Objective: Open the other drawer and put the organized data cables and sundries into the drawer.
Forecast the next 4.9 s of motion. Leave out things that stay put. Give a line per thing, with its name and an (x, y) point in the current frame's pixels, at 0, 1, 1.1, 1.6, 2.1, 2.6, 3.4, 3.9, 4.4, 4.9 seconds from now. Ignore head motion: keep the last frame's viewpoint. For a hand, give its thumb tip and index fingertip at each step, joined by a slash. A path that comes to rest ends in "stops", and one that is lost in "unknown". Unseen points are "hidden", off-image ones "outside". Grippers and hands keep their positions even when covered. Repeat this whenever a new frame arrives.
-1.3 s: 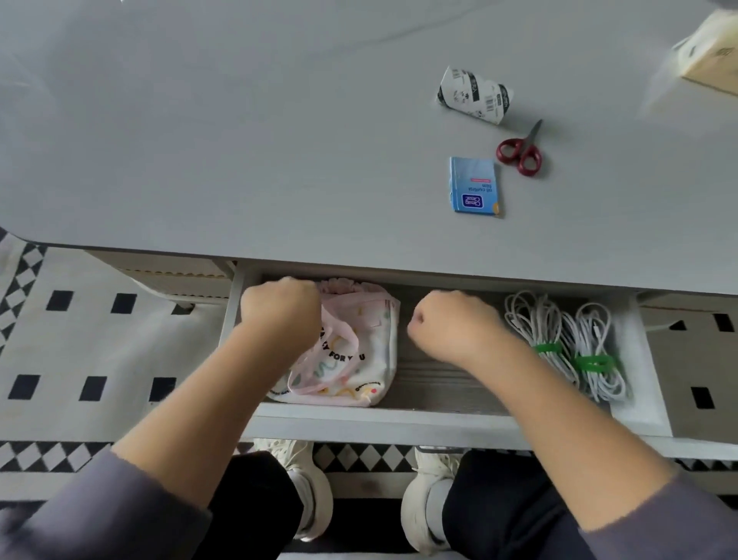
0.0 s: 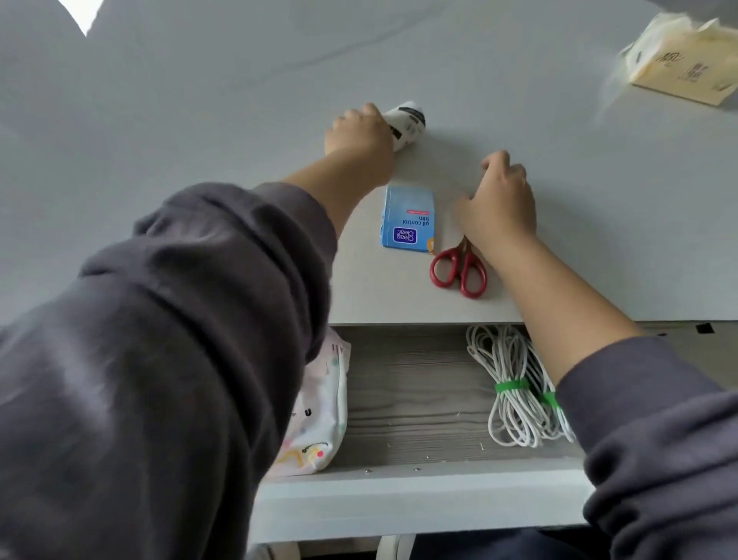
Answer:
white patterned roll: (399, 126) (351, 174) (352, 182) (332, 431) (343, 448) (351, 437) (390, 392) (392, 379) outside outside
red-handled scissors: (462, 259) (441, 222) (440, 218) (454, 351) (408, 413) (392, 435) (418, 374) (414, 373) (414, 398) hidden
blue oil-control film packet: (408, 218) (404, 218) (405, 224) (416, 359) (413, 427) (405, 442) stops
white drawer with gray wood-grain bottom: (415, 416) (415, 416) (415, 416) (415, 416) (415, 416) (415, 416) (415, 416) (415, 416) (415, 416) (392, 381)
left hand: (373, 153)/(362, 117) (380, 186)/(373, 192) (379, 193)/(373, 199) (361, 368)/(355, 375) (360, 407)/(348, 409) (365, 396)/(338, 391) (393, 374)/(376, 370) (387, 362)/(354, 345) (320, 455)/(309, 448) (347, 438)/(333, 365)
right hand: (479, 192)/(488, 168) (421, 212)/(428, 215) (423, 207)/(429, 212) (434, 350)/(436, 348) (420, 412)/(408, 402) (408, 432)/(402, 425) (418, 365)/(418, 357) (415, 358)/(419, 350) (445, 435)/(438, 448) (408, 436)/(405, 359)

